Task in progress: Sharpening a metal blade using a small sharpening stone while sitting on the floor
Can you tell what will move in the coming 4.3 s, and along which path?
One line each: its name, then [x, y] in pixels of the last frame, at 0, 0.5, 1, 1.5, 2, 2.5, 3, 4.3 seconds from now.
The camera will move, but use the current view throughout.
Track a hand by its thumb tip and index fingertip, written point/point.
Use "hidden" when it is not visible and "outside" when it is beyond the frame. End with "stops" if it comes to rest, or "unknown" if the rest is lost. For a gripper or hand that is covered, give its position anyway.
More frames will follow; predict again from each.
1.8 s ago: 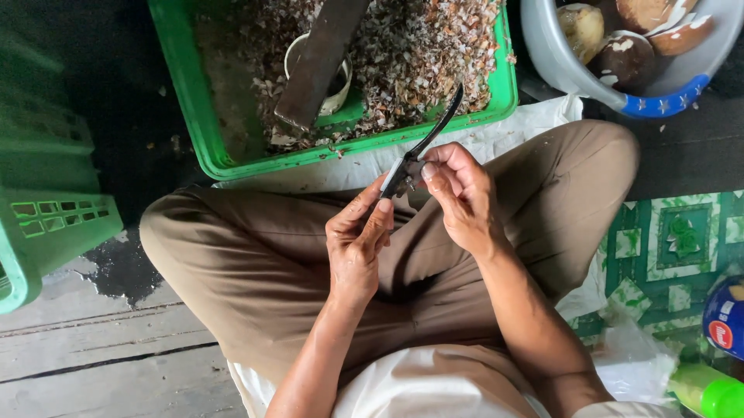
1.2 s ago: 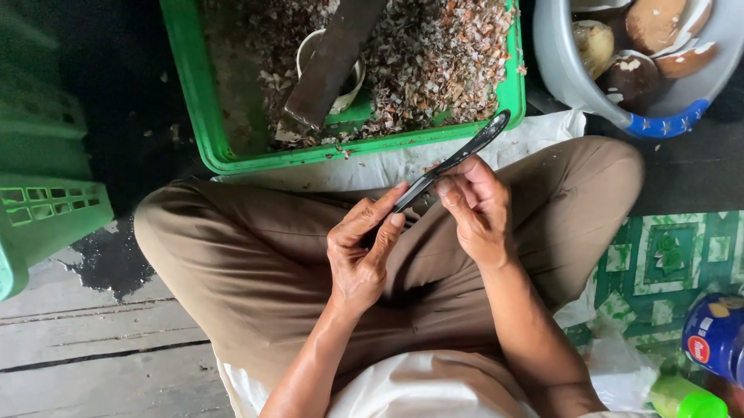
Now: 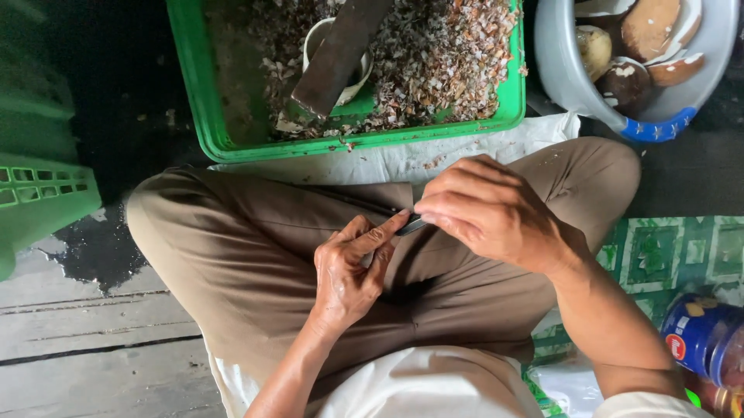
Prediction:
black two-handled spokeshave: [407, 226] [400, 208] [404, 214] [407, 220] [410, 224] [422, 244] [415, 248] [397, 213]
slotted metal blade: [410, 225] [402, 212] [405, 217] [402, 214] [404, 216] [420, 239] [413, 244] [446, 203]
left hand: [391, 239]/[405, 216] [383, 228]/[386, 207] [386, 228]/[394, 240] [414, 241]/[381, 237] [406, 243]/[388, 229] [419, 256]/[400, 238] [411, 259]/[401, 241] [372, 234]/[376, 244]
right hand: [425, 208]/[419, 207] [446, 206]/[449, 184] [423, 217]/[422, 203] [429, 221]/[430, 217] [428, 243]/[434, 253] [431, 243]/[422, 228] [425, 231]/[431, 237] [461, 215]/[462, 179]

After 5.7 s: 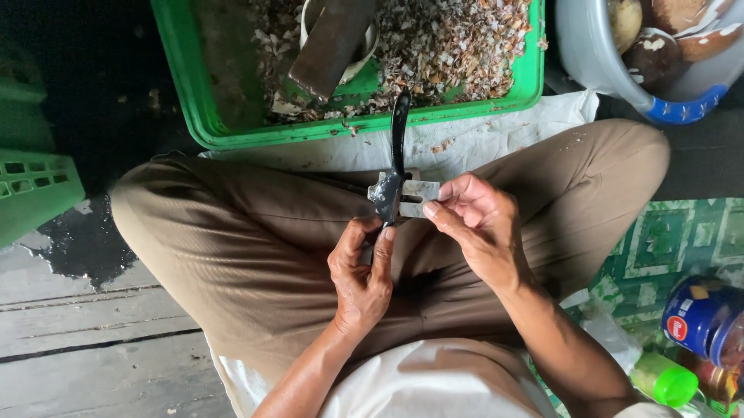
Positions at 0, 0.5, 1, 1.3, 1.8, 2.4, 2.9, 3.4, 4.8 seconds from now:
black two-handled spokeshave: [388, 195] [390, 195] [387, 194] [389, 195] [391, 198] [268, 257] outside outside [119, 340]
slotted metal blade: [418, 199] [415, 198] [408, 198] [410, 198] [409, 198] [309, 231] [78, 385] [97, 386] [164, 302]
left hand: [387, 225]/[386, 228] [388, 225]/[388, 229] [381, 226]/[381, 229] [385, 226]/[384, 230] [391, 230]/[386, 229] [277, 303]/[274, 294] outside outside [149, 394]/[146, 399]
right hand: [427, 207]/[437, 200] [421, 208]/[430, 202] [407, 209]/[418, 201] [410, 209]/[421, 200] [409, 210]/[420, 198] [312, 227]/[314, 218] [81, 381]/[86, 363] [90, 386]/[95, 366] [169, 293]/[155, 279]

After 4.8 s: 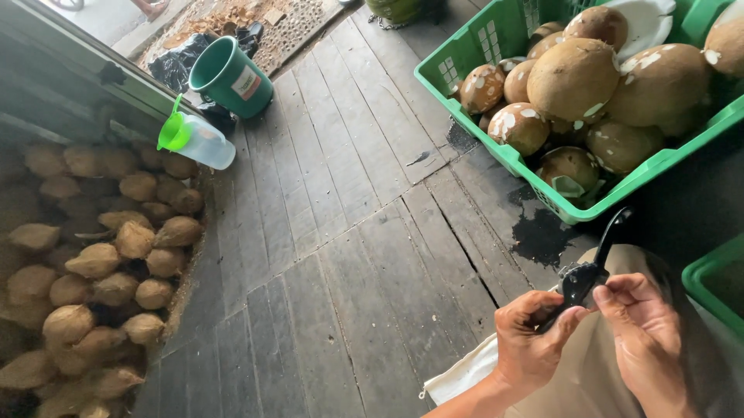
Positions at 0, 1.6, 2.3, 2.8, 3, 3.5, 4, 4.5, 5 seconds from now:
black two-handled spokeshave: [580, 282] hidden outside outside outside outside outside outside outside
slotted metal blade: [592, 295] hidden hidden outside outside outside outside outside outside
left hand: [584, 310]/[566, 309] outside/[737, 347] outside outside outside outside outside outside outside

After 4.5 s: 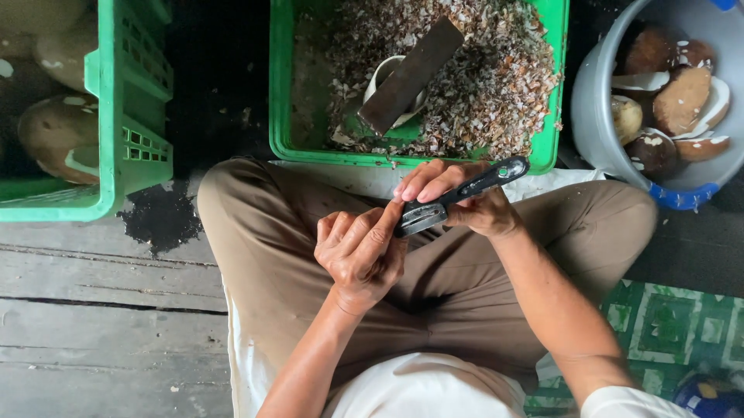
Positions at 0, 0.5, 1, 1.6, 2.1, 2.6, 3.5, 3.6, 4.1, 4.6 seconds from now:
black two-handled spokeshave: [422, 216] [427, 218] [407, 269] [395, 253] [364, 214] [402, 197] [371, 210] [352, 214] [425, 154] [494, 159]
slotted metal blade: [424, 223] [434, 228] [397, 268] [383, 251] [356, 222] [397, 211] [369, 222] [350, 226] [422, 168] [488, 174]
left hand: [400, 224]/[403, 205] [418, 235]/[408, 207] [399, 277]/[403, 267] [394, 264]/[390, 244] [364, 229]/[353, 223] [388, 213]/[397, 198] [355, 233]/[361, 210] [340, 238]/[344, 215] [406, 177]/[420, 151] [470, 177]/[480, 152]
right hand: [440, 222]/[425, 203] [444, 207]/[427, 206] [427, 243]/[406, 260] [388, 229]/[361, 218] [397, 236]/[398, 230] [433, 209]/[428, 214] [404, 215]/[404, 222] [385, 218]/[384, 222] [458, 172]/[458, 172] [527, 177]/[525, 178]

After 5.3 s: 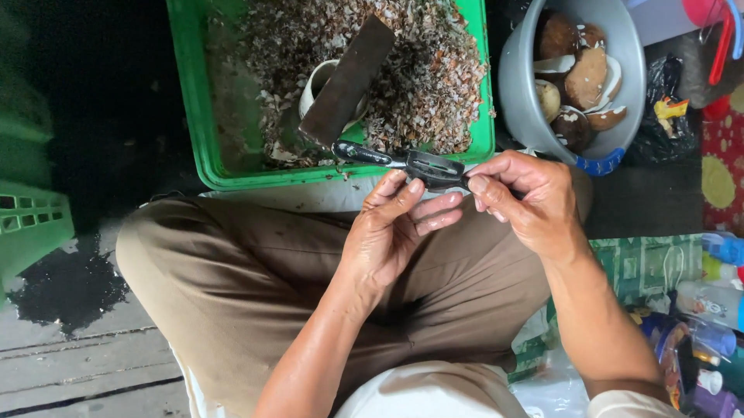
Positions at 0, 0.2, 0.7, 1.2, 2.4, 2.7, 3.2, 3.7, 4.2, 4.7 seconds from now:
black two-handled spokeshave: [435, 171] [429, 172] [420, 173] [408, 171] [424, 194] [430, 203] [434, 205] [435, 205] [432, 201] [430, 200]
slotted metal blade: [434, 183] [428, 178] [420, 180] [408, 176] [424, 194] [429, 203] [433, 205] [435, 205] [432, 201] [430, 200]
left hand: [418, 186]/[412, 176] [413, 186]/[404, 177] [409, 186]/[400, 181] [395, 180]/[386, 183] [409, 200]/[407, 185] [417, 210]/[414, 194] [422, 215]/[419, 196] [428, 212]/[423, 190] [421, 209]/[415, 187] [417, 210]/[412, 189]
right hand: [472, 180]/[470, 178] [468, 183]/[465, 184] [459, 178]/[457, 178] [513, 151]/[453, 159] [426, 212]/[420, 187] [444, 210]/[427, 205] [451, 203]/[425, 200] [446, 217]/[438, 198] [451, 205]/[432, 189] [444, 218]/[433, 188]

